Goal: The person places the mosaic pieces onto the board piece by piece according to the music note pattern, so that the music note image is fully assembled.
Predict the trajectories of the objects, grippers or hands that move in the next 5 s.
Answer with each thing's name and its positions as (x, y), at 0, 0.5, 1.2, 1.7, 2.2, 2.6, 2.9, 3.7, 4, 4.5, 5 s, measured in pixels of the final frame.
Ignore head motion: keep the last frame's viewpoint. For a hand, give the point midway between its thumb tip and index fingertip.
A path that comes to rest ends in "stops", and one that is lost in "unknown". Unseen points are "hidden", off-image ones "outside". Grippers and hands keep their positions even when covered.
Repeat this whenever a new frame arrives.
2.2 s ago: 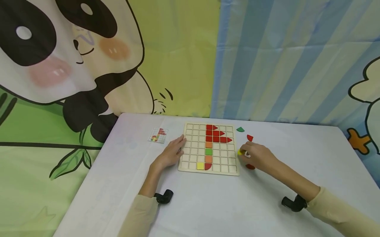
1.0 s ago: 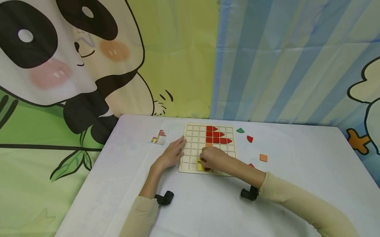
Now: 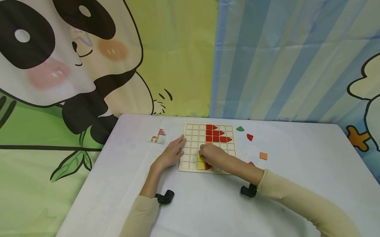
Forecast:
red quarter-circle tile: (250, 137) (250, 137) (250, 137) (250, 137) (249, 136) (250, 137) (251, 138) (253, 139) (251, 137) (244, 134) (210, 142)
right hand: (200, 161) (218, 154) (254, 140) (249, 138) (246, 139) (247, 139) (249, 139) (252, 142) (250, 140) (240, 138) (206, 145)

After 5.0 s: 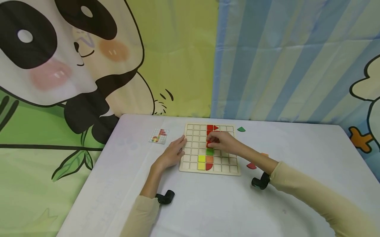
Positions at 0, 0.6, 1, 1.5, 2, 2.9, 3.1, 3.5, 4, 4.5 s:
red quarter-circle tile: (211, 142) (202, 151) stops
red quarter-circle tile: (251, 166) hidden hidden hidden hidden (251, 165) (251, 165) (253, 164) (234, 157) (193, 152)
right hand: (206, 145) (198, 153) (198, 153) (197, 155) (208, 154) (249, 168) (249, 169) (251, 170) (228, 162) (191, 155)

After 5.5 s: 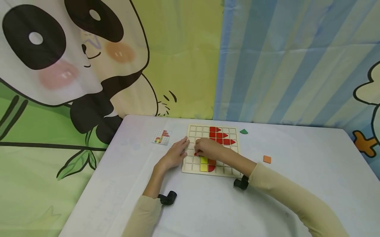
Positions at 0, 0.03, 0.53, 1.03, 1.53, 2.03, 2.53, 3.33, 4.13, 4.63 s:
orange square tile: (267, 159) (267, 159) (267, 159) (267, 159) (268, 159) (266, 158) (264, 157) hidden (195, 160) (196, 160)
right hand: (195, 156) (195, 156) (209, 168) (248, 166) (271, 169) (265, 166) (261, 160) (198, 166) (194, 164) (194, 162)

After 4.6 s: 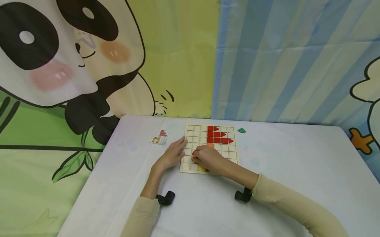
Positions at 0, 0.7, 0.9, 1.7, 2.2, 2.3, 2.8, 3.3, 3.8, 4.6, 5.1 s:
green quarter-circle tile: (242, 130) (242, 130) (242, 130) (242, 130) (242, 130) (242, 130) (244, 128) (200, 160) (193, 167) stops
right hand: (192, 162) (192, 162) (192, 163) (222, 151) (239, 132) (240, 132) (239, 131) (198, 164) (193, 172) (192, 167) (196, 179)

